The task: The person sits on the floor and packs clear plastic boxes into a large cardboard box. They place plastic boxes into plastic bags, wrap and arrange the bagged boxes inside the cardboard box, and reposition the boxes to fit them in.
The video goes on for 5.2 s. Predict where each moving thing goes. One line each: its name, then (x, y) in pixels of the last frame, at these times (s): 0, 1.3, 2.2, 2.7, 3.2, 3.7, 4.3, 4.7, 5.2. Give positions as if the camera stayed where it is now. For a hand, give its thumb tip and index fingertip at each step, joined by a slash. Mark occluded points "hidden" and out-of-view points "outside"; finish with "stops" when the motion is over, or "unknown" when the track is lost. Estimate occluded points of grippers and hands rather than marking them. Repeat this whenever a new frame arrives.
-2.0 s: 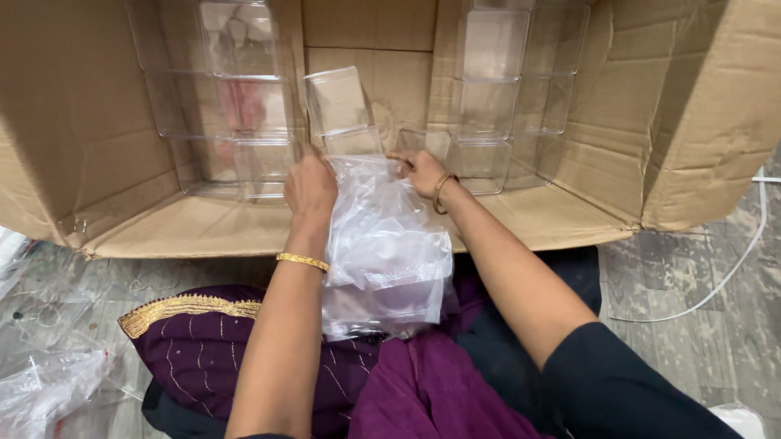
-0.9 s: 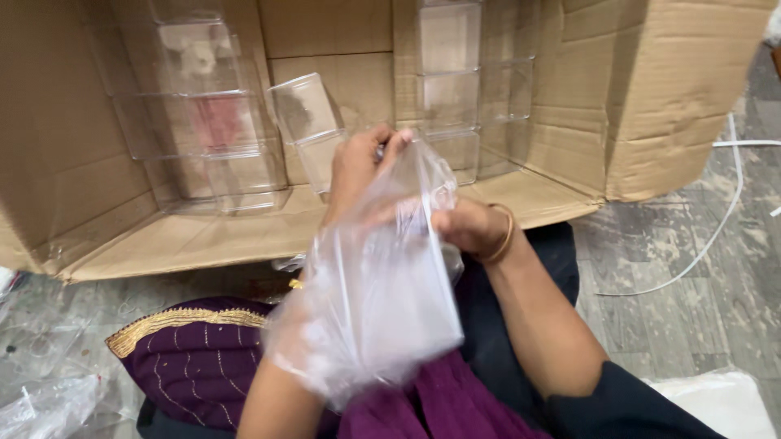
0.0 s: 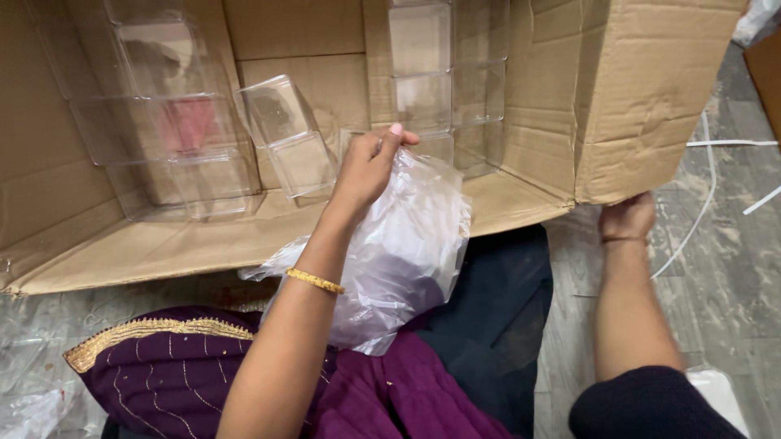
bunch of clear plastic bags: (393, 250) (370, 279) (371, 269) (354, 282) (359, 274) (353, 281) (388, 261) (383, 260) (391, 240)
clear plastic bag: hidden (394, 239) (370, 233) (388, 229) (416, 210) (459, 213) (624, 229) (602, 222) hidden
clear plastic box: (351, 146) (351, 146) (362, 177) (402, 175) (432, 185) (481, 212) (622, 230) (602, 220) hidden
left hand: (399, 124)/(414, 142) (344, 173)/(349, 186) (337, 153)/(336, 160) (370, 132)/(374, 131) (368, 129)/(362, 154) (401, 145)/(397, 132) (403, 145)/(417, 150) (392, 141)/(406, 150) (383, 119)/(402, 133)
right hand: (649, 170)/(636, 150) (484, 181)/(470, 195) (397, 169)/(392, 156) (432, 132)/(405, 129) (452, 145)/(406, 149) (559, 161)/(515, 159) (649, 272)/(625, 250) (650, 209)/(624, 201) (666, 211)/(687, 203)

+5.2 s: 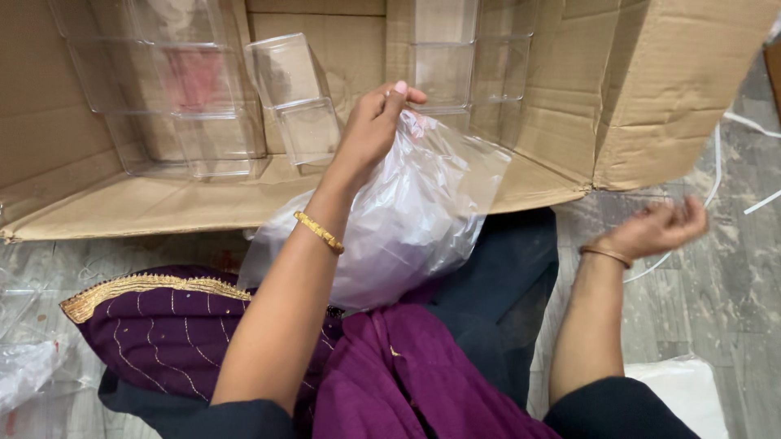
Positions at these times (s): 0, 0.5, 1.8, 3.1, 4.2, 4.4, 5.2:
bunch of clear plastic bags: (400, 213) (396, 215) (360, 236) (368, 236) (342, 253) (377, 233) (384, 221)
clear plastic bag: hidden hidden (348, 185) (427, 153) (431, 231) (563, 240) hidden
clear plastic box: (284, 71) (284, 71) (284, 71) (445, 118) (438, 237) (570, 247) hidden
left hand: (402, 86)/(420, 103) (414, 112)/(414, 102) (287, 106)/(276, 108) (395, 76)/(384, 88) (442, 87)/(429, 92) (404, 100)/(402, 104) (369, 84)/(372, 71)
right hand: (674, 203)/(697, 197) (445, 131)/(440, 125) (362, 102)/(356, 106) (425, 119)/(393, 101) (470, 159)/(437, 125) (612, 201)/(584, 162) (664, 174)/(663, 157)

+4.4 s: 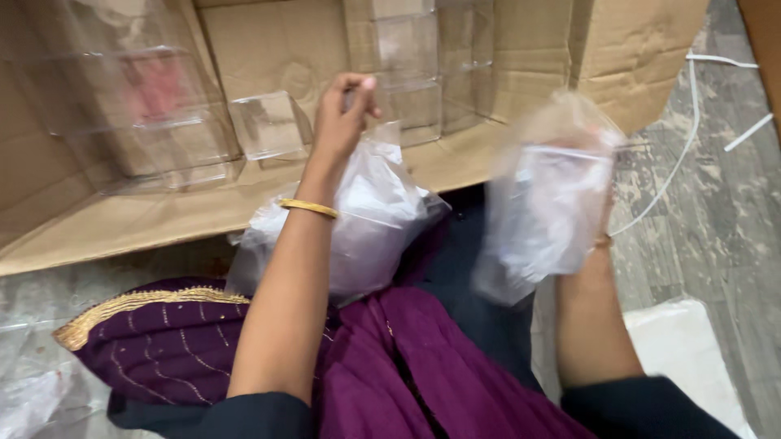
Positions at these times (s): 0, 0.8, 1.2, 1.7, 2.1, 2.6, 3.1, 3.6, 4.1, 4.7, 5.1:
bunch of clear plastic bags: (364, 219) (370, 207) (369, 203) (370, 201) (342, 207) (341, 226) (337, 211) (338, 215) (278, 177) (291, 184) (308, 174)
clear plastic bag: hidden hidden hidden hidden (351, 162) (318, 170) (331, 155) (376, 145) (493, 188) hidden hidden
clear plastic box: (269, 126) (269, 126) (269, 126) (269, 126) (269, 126) (282, 127) (295, 87) (367, 92) (498, 190) hidden hidden
left hand: (371, 81)/(370, 85) (334, 69)/(335, 55) (331, 53)/(352, 48) (365, 91)/(370, 90) (292, 92)/(299, 106) (245, 125)/(240, 138) (259, 73)/(276, 91) (312, 29)/(315, 41) (440, 79)/(430, 84) (408, 62)/(422, 65) (405, 20)/(426, 25)
right hand: (589, 155)/(559, 120) (642, 123)/(640, 105) (551, 77)/(556, 66) (407, 108)/(402, 104) (427, 85)/(421, 103) (319, 89)/(313, 85) (342, 42)/(337, 43) (427, 49)/(367, 68) (567, 140)/(516, 114) (645, 113)/(637, 98) (660, 107)/(708, 80)

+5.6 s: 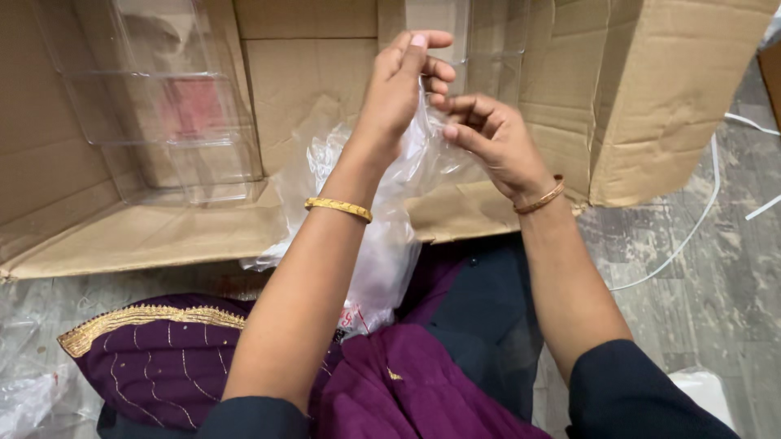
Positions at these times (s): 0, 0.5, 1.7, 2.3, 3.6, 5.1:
bunch of clear plastic bags: (372, 201) (394, 188) (376, 108) (379, 100) (399, 162) (400, 188)
clear plastic bag: hidden hidden (434, 21) (437, 21) (459, 193) hidden
clear plastic box: hidden hidden outside outside (469, 174) hidden
left hand: (419, 33)/(447, 39) (414, 81)/(421, 79) outside outside (460, 74)/(448, 93) (386, 103)/(394, 108)
right hand: (448, 128)/(443, 101) (455, 112)/(453, 105) outside outside (493, 81)/(452, 86) unknown

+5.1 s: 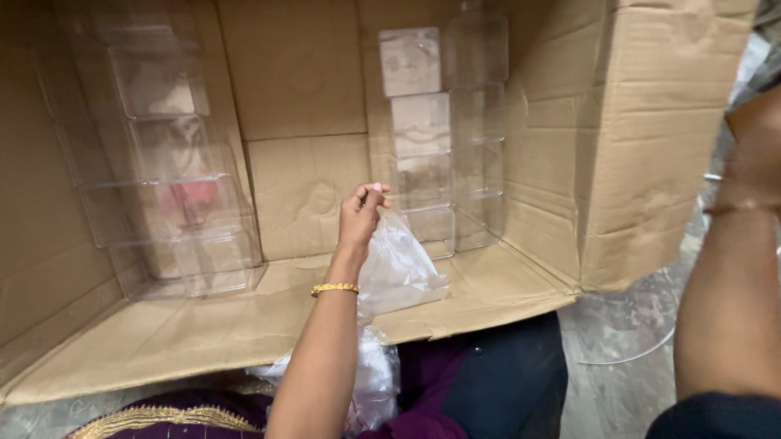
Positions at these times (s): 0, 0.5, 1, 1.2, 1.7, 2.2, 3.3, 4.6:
bunch of clear plastic bags: (397, 266) (400, 264) (369, 249) (352, 253) (361, 275) (361, 276) (357, 283) (350, 281)
clear plastic box: hidden hidden hidden (492, 44) (377, 219) (359, 219) (363, 235) (356, 233)
left hand: (379, 186)/(388, 190) (386, 184)/(396, 187) (344, 181)/(354, 179) (319, 182)/(333, 181) (342, 193)/(377, 191) (325, 190)/(346, 192) (342, 203)/(362, 210) (360, 224)/(341, 206)

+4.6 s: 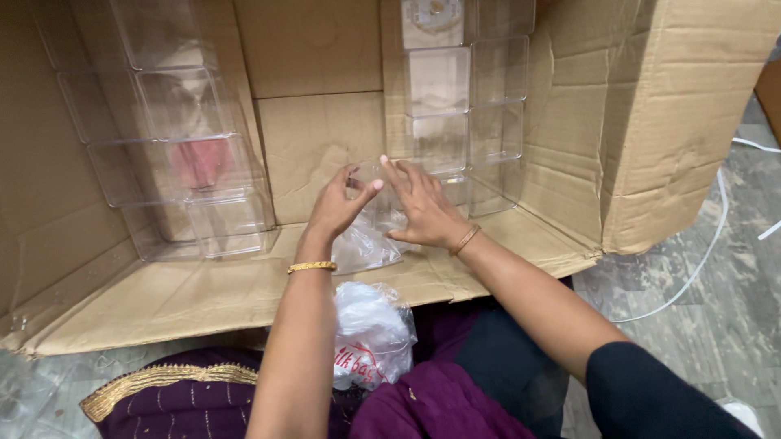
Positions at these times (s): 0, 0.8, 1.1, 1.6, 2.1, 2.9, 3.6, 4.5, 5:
bunch of clear plastic bags: (364, 244) (374, 241) (367, 240) (368, 241) (344, 234) (271, 252) (260, 256) (280, 248) (320, 243)
clear plastic box: (442, 189) (435, 202) (439, 217) (387, 227) (371, 227) stops
clear plastic box: hidden hidden hidden (430, 83) (430, 83) (430, 83) (430, 83) (439, 148) (348, 167)
left hand: (375, 186)/(353, 169) (358, 211)/(347, 178) (349, 205)/(337, 175) (350, 206)/(349, 178) (335, 193)/(334, 166) (371, 224)/(348, 173) (363, 224)/(341, 174) (336, 164)/(321, 143) (287, 144)/(322, 139)
right hand: (389, 237)/(387, 161) (445, 207)/(451, 180) (452, 198)/(458, 175) (403, 211)/(405, 191) (431, 191)/(428, 175) (442, 183)/(446, 176) (424, 102)/(427, 42) (449, 186)/(454, 142) (389, 135)/(381, 107)

